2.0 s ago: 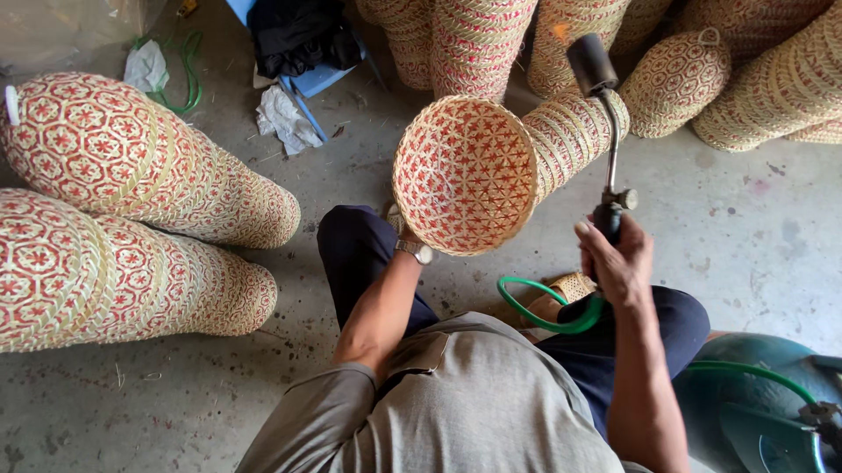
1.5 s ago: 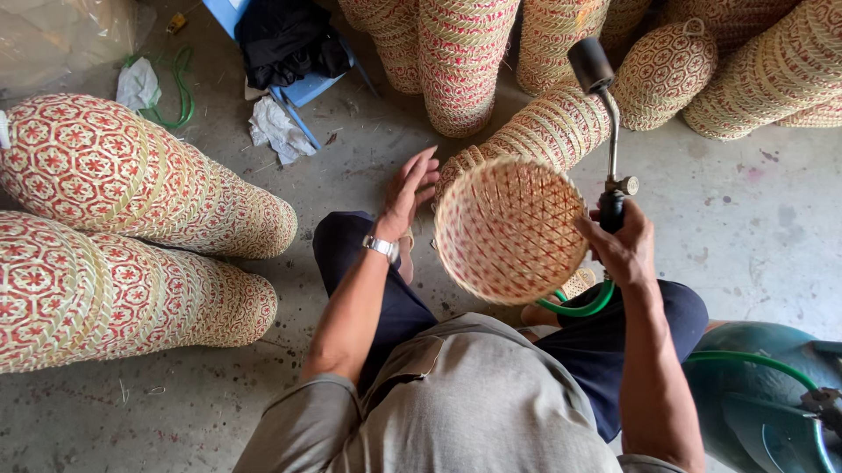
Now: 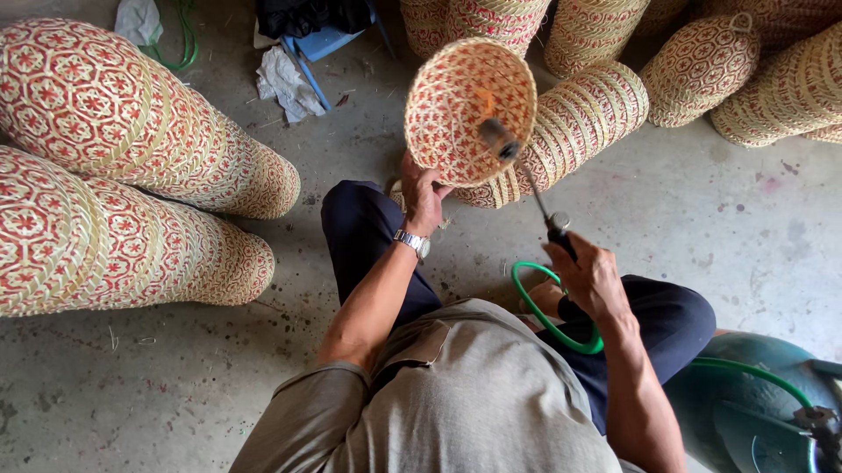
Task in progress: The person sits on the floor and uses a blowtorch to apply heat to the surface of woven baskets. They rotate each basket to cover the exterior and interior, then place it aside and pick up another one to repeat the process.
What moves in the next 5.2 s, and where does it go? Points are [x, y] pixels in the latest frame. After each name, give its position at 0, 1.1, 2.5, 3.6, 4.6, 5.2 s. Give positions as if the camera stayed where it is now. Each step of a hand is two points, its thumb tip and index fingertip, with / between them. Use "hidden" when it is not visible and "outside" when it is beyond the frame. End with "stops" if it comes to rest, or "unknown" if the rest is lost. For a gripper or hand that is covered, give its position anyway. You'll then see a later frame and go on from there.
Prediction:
blowtorch with green hose: [541, 204] [547, 211] [580, 206] [573, 208] [588, 203] [581, 203]
red-patterned woven basket: [470, 112] [415, 104] [431, 110] [446, 121] [433, 144] [422, 109]
left hand: [436, 174]/[417, 146] [386, 157]/[376, 144] [366, 79]/[373, 72] [433, 78]/[438, 58] [372, 121]/[381, 120] [345, 121]/[367, 107]
right hand: [549, 249]/[555, 253] [565, 255]/[568, 275] [595, 254]/[590, 278] [592, 255]/[590, 282] [615, 249]/[611, 274] [611, 254]/[608, 280]

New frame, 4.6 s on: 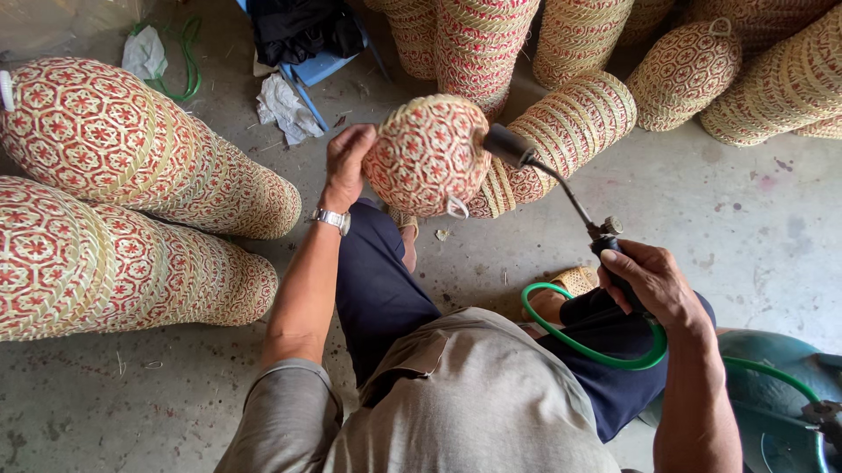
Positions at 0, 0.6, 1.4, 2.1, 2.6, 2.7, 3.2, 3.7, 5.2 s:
blowtorch with green hose: [579, 208] [572, 208] [575, 198] [531, 227] [580, 187] [564, 188] [558, 165] [534, 158] [596, 187]
red-patterned woven basket: [428, 155] [417, 122] [422, 103] [423, 117] [420, 102] [454, 112] [464, 125] [444, 119] [107, 151]
left hand: [368, 135]/[376, 134] [342, 136]/[363, 121] [363, 132]/[377, 115] [373, 126]/[382, 123] [436, 177]/[434, 174] [433, 188]/[437, 183] [440, 204]/[450, 193] [434, 203]/[438, 191] [98, 180]/[97, 175]
right hand: [606, 251]/[604, 276] [602, 256]/[602, 282] [592, 252]/[586, 269] [566, 266]/[572, 287] [599, 240]/[603, 256] [588, 237]/[596, 245] [570, 221]/[577, 233] [548, 210]/[568, 212] [605, 235]/[606, 249]

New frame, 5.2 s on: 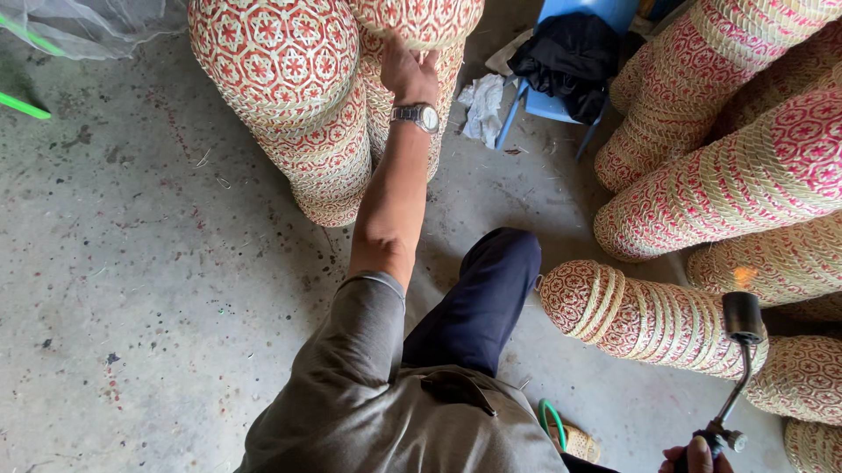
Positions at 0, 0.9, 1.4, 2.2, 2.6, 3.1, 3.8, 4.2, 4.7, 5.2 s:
blowtorch with green hose: [734, 392] [746, 410] outside outside outside outside outside outside [711, 443] [710, 455]
red-patterned woven basket: [418, 16] hidden hidden hidden hidden hidden hidden hidden outside outside
red-patterned woven basket: [568, 297] [568, 297] [568, 297] [602, 269] [574, 273] [586, 262] [557, 261] [632, 268] [642, 253] [626, 230]
red-patterned woven basket: hidden hidden hidden hidden [615, 292] [628, 298] [601, 315] [622, 383] stops
short stack of nested woven baskets: [658, 322] [658, 322] [658, 322] [658, 322] [658, 322] [661, 346] [665, 385] stops
right hand: [704, 434]/[689, 442] [706, 458]/[696, 464] outside outside outside outside outside outside outside outside

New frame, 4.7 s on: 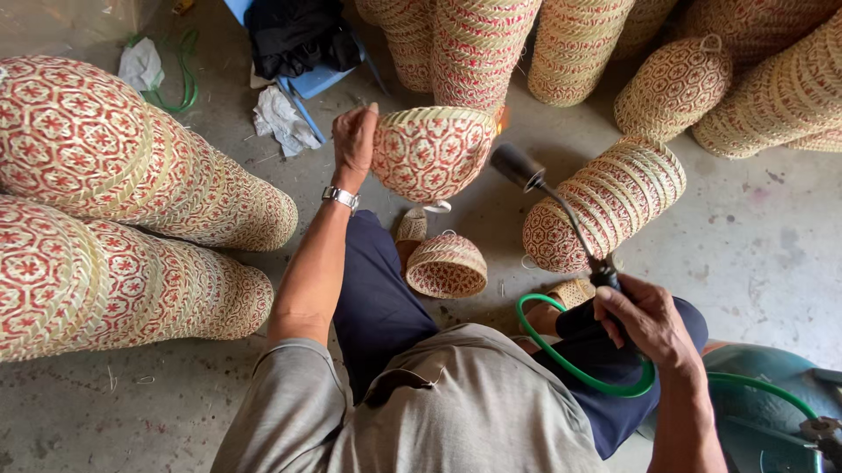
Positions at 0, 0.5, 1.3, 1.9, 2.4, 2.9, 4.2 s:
blowtorch with green hose: [580, 234] [583, 244] [583, 240] [580, 254] [552, 249] [580, 239] [553, 225]
red-patterned woven basket: [432, 152] [409, 150] [404, 148] [416, 127] [420, 109] [423, 110] [444, 160]
left hand: [373, 106]/[364, 132] [332, 127]/[351, 129] [340, 142]/[363, 132] [380, 147]/[396, 145] [362, 149]/[381, 129] [345, 135]/[366, 122] [411, 173]/[427, 171]
right hand: [603, 288]/[600, 305] [604, 304]/[602, 322] [603, 299]/[598, 312] [601, 311]/[601, 328] [577, 307]/[578, 323] [593, 290]/[591, 308] [576, 272]/[586, 291]

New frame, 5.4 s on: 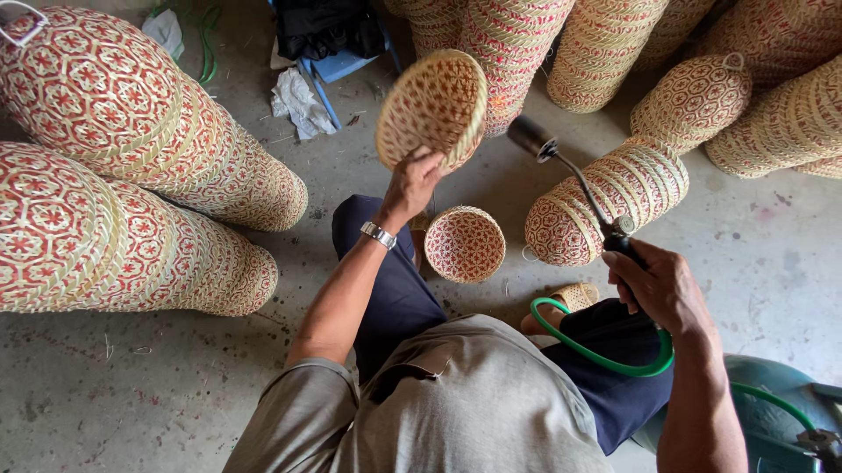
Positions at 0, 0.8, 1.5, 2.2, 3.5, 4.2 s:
blowtorch with green hose: [593, 204] [585, 154] [629, 136] [524, 202] [559, 197] [572, 192]
red-patterned woven basket: [432, 112] [484, 135] [534, 224] [490, 157] [482, 126] [492, 144]
left hand: [446, 166]/[443, 169] [481, 203]/[485, 205] [469, 207]/[461, 211] [455, 198]/[448, 186] [450, 183]/[433, 161] [451, 190]/[445, 172]
right hand: [611, 257]/[616, 281] [574, 212]/[582, 221] [609, 203]/[626, 204] [544, 250]/[551, 250] [562, 246]/[572, 251] [572, 245]/[577, 258]

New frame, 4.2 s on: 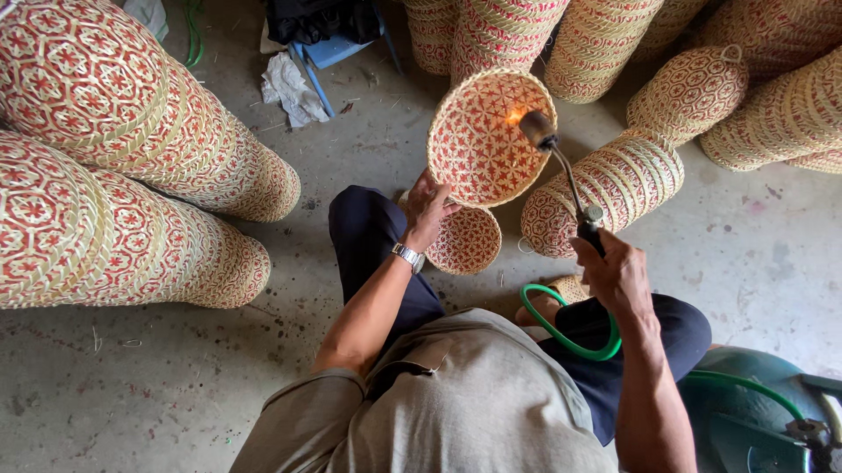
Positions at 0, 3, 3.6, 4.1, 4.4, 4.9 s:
blowtorch with green hose: [574, 188] [652, 212] [671, 219] [668, 203] [677, 208] [662, 224]
red-patterned woven basket: [464, 239] [464, 239] [464, 219] [470, 227] [490, 215] [500, 211]
left hand: [450, 183]/[444, 165] [174, 92]/[115, 70] [455, 216]/[445, 193] [440, 207]/[438, 206] [449, 216]/[446, 218] [457, 239]/[460, 232]
right hand: [573, 241]/[577, 255] [638, 274]/[633, 277] [650, 268]/[643, 257] [650, 250]/[641, 242] [655, 256]/[648, 249] [636, 275]/[633, 271]

